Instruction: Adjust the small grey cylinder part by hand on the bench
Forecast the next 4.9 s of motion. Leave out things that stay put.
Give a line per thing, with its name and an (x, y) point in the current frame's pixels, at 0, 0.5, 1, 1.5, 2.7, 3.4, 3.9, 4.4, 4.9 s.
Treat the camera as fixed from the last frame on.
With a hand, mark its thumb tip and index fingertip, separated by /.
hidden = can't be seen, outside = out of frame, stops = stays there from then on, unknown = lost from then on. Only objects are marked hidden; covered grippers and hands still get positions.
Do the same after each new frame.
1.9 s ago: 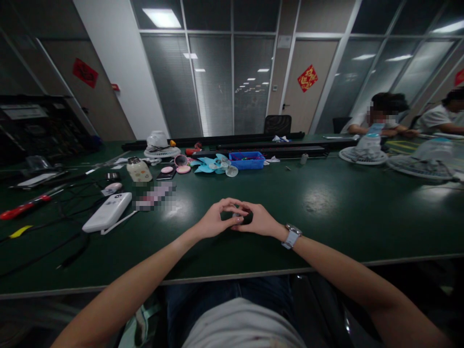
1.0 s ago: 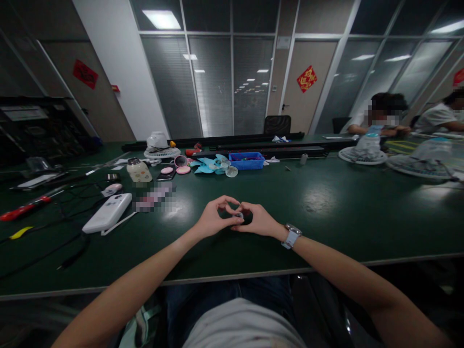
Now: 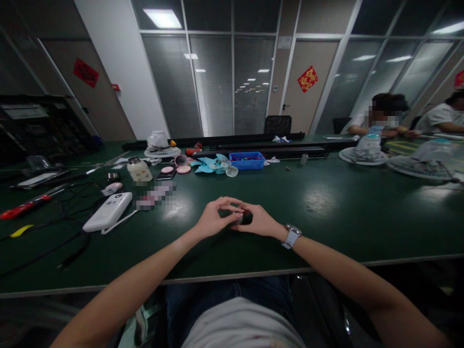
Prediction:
left hand: (241, 215)/(241, 202) (221, 209)/(220, 197) (219, 207)/(215, 204) (238, 210)/(238, 208) (240, 215)/(245, 209) (241, 214)/(244, 213) (241, 212)/(242, 209) (241, 214)/(242, 212) (241, 216)/(241, 212)

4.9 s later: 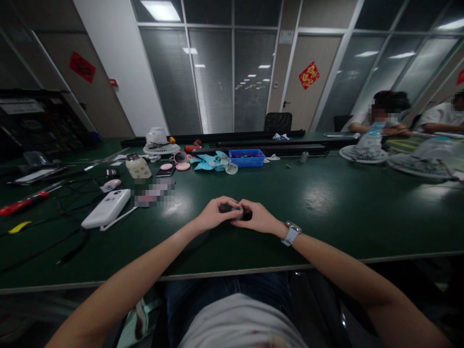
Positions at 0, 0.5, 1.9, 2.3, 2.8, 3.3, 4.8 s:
left hand: (240, 213)/(240, 209) (240, 213)/(242, 209) (240, 211)/(243, 210) (241, 212)/(237, 211) (225, 208)/(224, 206) (219, 206)/(215, 206) (239, 211)/(240, 207)

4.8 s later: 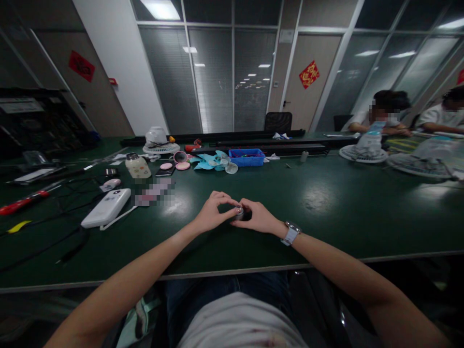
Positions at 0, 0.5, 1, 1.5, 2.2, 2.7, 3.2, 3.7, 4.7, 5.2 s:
left hand: (239, 211)/(240, 207) (239, 212)/(242, 207) (239, 212)/(242, 208) (237, 205)/(240, 204) (211, 210)/(214, 204) (219, 209)/(220, 200) (244, 213)/(239, 205) (243, 209)/(238, 203) (243, 215)/(241, 202) (242, 214)/(237, 201)
right hand: (233, 225)/(241, 215) (233, 225)/(240, 215) (233, 225)/(241, 216) (233, 225)/(238, 214) (233, 226)/(237, 214) (233, 226)/(237, 214) (233, 225)/(240, 215) (233, 225)/(240, 215) (233, 226)/(234, 208) (233, 226)/(239, 214)

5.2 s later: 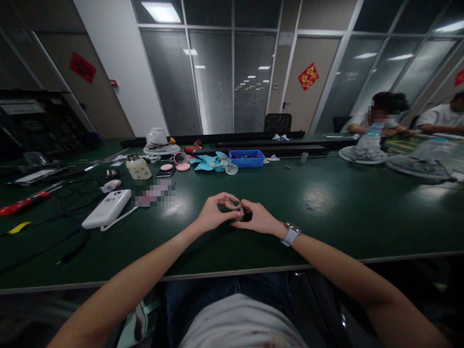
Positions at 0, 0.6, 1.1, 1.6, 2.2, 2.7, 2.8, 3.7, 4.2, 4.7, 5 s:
left hand: (242, 215)/(237, 201) (242, 209)/(239, 202) (230, 209)/(229, 202) (235, 205)/(230, 197) (240, 209)/(234, 201) (241, 213)/(237, 201) stops
right hand: (233, 226)/(239, 215) (233, 226)/(236, 212) (233, 226)/(237, 215) (233, 226)/(238, 215) (232, 227)/(239, 215) (233, 226)/(240, 216) (233, 226)/(240, 215) (233, 226)/(232, 206) (233, 226)/(233, 210) (232, 226)/(236, 213) (232, 226)/(238, 215)

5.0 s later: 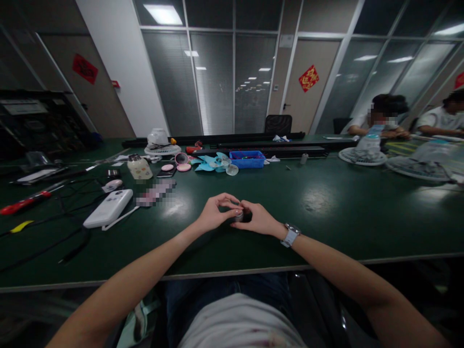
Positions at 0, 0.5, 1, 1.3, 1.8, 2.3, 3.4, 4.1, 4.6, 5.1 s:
small grey cylindrical part: (239, 216) (238, 216) (238, 216) (238, 216) (238, 215) (238, 212) (241, 191) (241, 189) (239, 190) (237, 192)
left hand: (242, 213)/(238, 203) (241, 212)/(235, 204) (241, 212)/(234, 203) (243, 211)/(235, 203) (231, 197)/(223, 194) (227, 202)/(222, 206) (232, 189)/(232, 190) (230, 185)/(233, 184) (233, 187)/(233, 188) (232, 188)/(230, 189)
right hand: (233, 227)/(239, 216) (232, 227)/(239, 217) (232, 227)/(239, 217) (233, 227)/(240, 216) (233, 227)/(238, 216) (233, 223)/(237, 213) (239, 203)/(239, 193) (236, 202)/(239, 196) (234, 200)/(237, 196) (231, 202)/(236, 198)

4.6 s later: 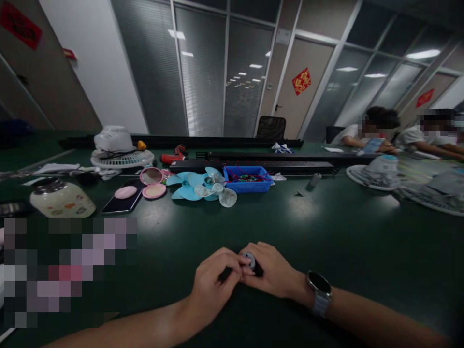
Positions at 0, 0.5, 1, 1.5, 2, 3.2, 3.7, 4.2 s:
small grey cylindrical part: (248, 261) (244, 264) (245, 263) (246, 264) (246, 266) (239, 265) (238, 246) (237, 228)
left hand: (239, 263)/(243, 274) (238, 262)/(235, 269) (241, 262)/(235, 275) (240, 258)/(234, 270) unknown
right hand: (239, 276)/(242, 264) (233, 284)/(241, 266) (232, 282)/(243, 269) (230, 288)/(242, 269) (232, 290)/(241, 269) (237, 277)/(237, 263) (226, 263)/(236, 260) (228, 236)/(231, 227)

